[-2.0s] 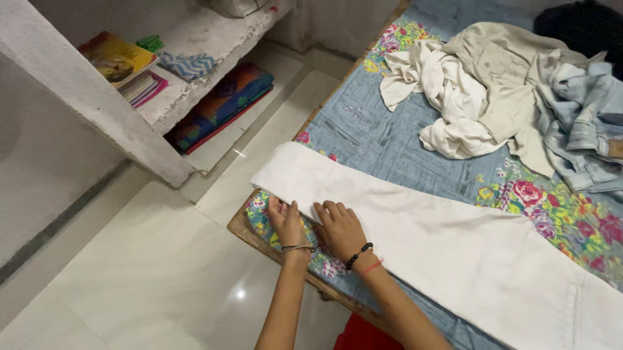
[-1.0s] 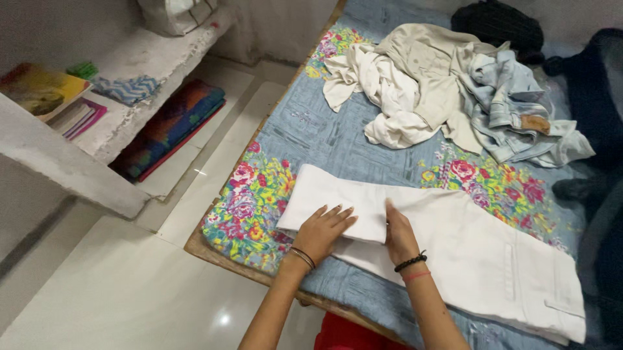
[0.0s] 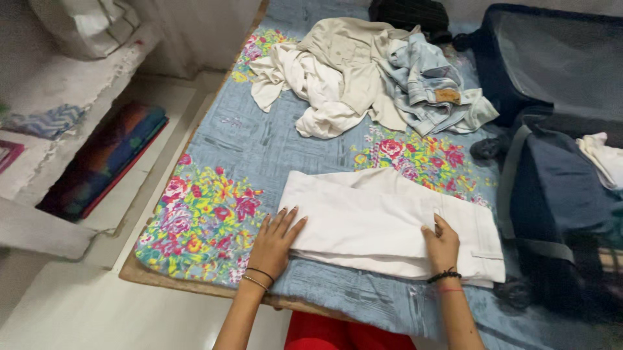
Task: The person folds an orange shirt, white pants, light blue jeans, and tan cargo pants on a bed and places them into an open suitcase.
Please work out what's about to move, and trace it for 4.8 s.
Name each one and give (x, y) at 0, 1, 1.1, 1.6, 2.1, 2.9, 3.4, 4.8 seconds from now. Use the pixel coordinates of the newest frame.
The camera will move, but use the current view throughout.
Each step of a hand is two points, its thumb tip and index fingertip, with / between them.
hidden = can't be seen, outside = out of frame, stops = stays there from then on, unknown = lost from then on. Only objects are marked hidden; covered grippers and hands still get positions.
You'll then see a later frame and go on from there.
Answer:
left hand: (283, 241)/(304, 215) (302, 255)/(315, 222) (315, 255)/(317, 225) (345, 224)/(343, 200) (341, 226)/(334, 197) (332, 181)/(315, 180) (318, 200)/(299, 173) (400, 213)/(391, 171)
right hand: (424, 227)/(434, 213) (467, 231)/(477, 208) (467, 233)/(473, 212) (480, 238)/(491, 216) (434, 237)/(449, 215) (391, 227)/(395, 205) (389, 227)/(395, 204) (396, 216)/(385, 205)

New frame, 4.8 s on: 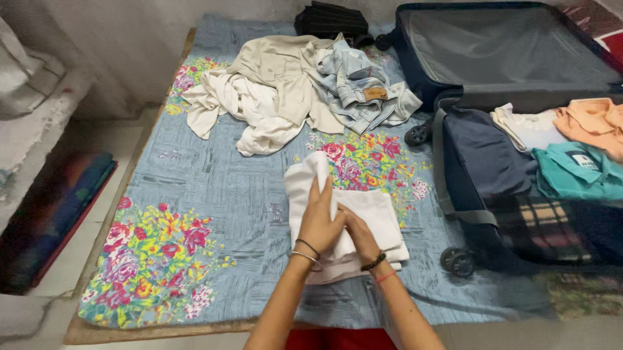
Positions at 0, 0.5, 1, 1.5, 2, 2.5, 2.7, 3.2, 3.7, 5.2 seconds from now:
white pants: (341, 222) (342, 220) (353, 219) (354, 216) (353, 219) (355, 218) stops
left hand: (343, 210)/(327, 173) (380, 220)/(372, 187) (406, 219)/(388, 190) (378, 223)/(385, 200) (370, 239)/(355, 209) (372, 240)/(351, 208) (372, 239)/(352, 208) (374, 240)/(358, 208) (359, 232)/(340, 206) (342, 225)/(321, 204)
right hand: (347, 214)/(337, 205) (380, 249)/(377, 212) (418, 221)/(400, 217) (405, 231)/(407, 222) (393, 231)/(393, 208) (362, 202)/(369, 182) (342, 179)/(350, 163) (309, 173)/(311, 173) (345, 209)/(345, 185) (381, 203)/(378, 195)

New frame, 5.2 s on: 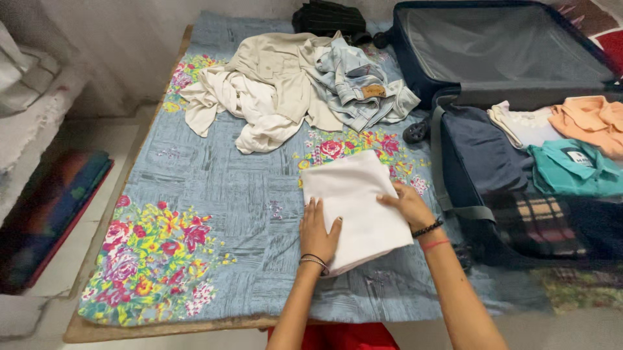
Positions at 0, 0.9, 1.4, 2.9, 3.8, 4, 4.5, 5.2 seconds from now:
white pants: (355, 210) (354, 203) (355, 207) (403, 183) outside outside outside outside
left hand: (339, 221)/(319, 200) (316, 228)/(309, 227) (313, 232)/(305, 220) (366, 183)/(340, 182) outside outside (610, 189)/(615, 158) (560, 156)/(573, 115)
right hand: (378, 199)/(375, 191) (346, 251)/(344, 232) (377, 210)/(396, 192) (441, 197)/(440, 192) outside outside outside (554, 145)/(577, 114)

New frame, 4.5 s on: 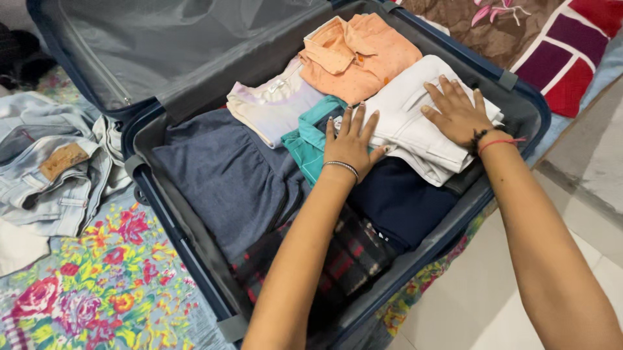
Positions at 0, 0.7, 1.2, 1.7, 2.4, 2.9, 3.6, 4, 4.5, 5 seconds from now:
white pants: (428, 119) (351, 131) stops
light blue jeans: (54, 160) (54, 160) (54, 160) (54, 160) (56, 168) outside outside outside outside outside
left hand: (388, 148)/(376, 109) (299, 179)/(274, 121) (78, 276)/(14, 229) (46, 233)/(1, 192) (10, 193)/(4, 185) outside outside outside outside outside
right hand: (424, 112)/(428, 84) (287, 163)/(280, 114) (67, 264)/(31, 209) (68, 220)/(35, 179) (106, 166)/(84, 153) (39, 221)/outside outside outside outside outside

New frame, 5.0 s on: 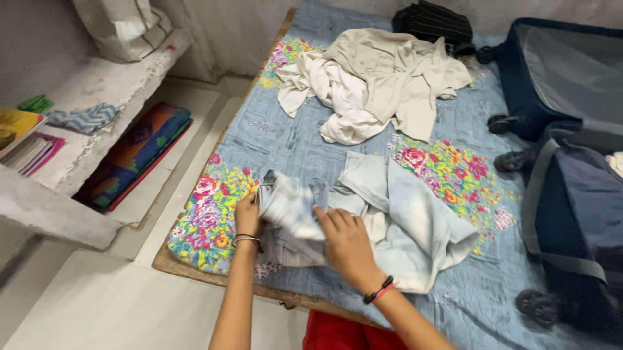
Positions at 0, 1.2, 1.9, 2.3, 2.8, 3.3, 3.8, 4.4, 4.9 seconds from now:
light blue jeans: (365, 222) (311, 221) (316, 222) (313, 221) (303, 226) (323, 231) (370, 237) stops
left hand: (257, 200)/(262, 194) (255, 200)/(245, 179) (395, 274)/(402, 239) (371, 240)/(368, 221) (347, 236)/(350, 225) (419, 227)/(414, 205) (543, 275)/(545, 231) (524, 316)/(536, 279) (497, 305)/(531, 293)
right hand: (328, 239)/(317, 205) (405, 237)/(417, 217) (436, 273)/(437, 269) (403, 230)/(410, 221) (385, 209)/(383, 213) (458, 196)/(458, 211) outside outside outside

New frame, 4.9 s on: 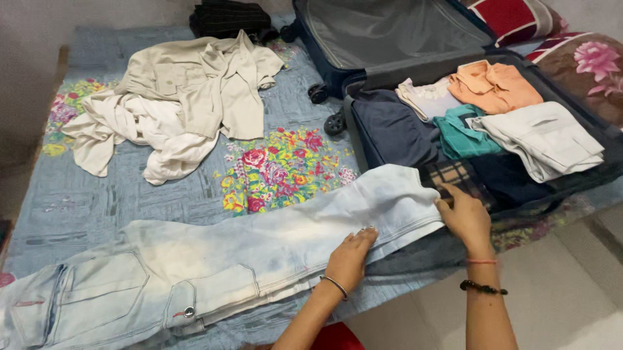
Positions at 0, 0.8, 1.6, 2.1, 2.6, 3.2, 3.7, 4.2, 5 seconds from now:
light blue jeans: (238, 258) (233, 267) (216, 262) (177, 281) (203, 275) (203, 275) (190, 281) (198, 279) (142, 293)
left hand: (360, 254)/(375, 230) (326, 285)/(333, 254) outside/(86, 321) outside (145, 315)/(138, 289) (291, 275)/(285, 245) (339, 264)/(334, 237) (352, 239)/(354, 225) (193, 253)/(198, 234)
right hand: (440, 199)/(443, 186) (347, 237)/(345, 224) (194, 331)/(162, 314) (179, 339)/(148, 326) (214, 311)/(202, 285) (306, 266)/(307, 235) (364, 228)/(371, 207) (370, 224)/(378, 217) (280, 288)/(261, 265)

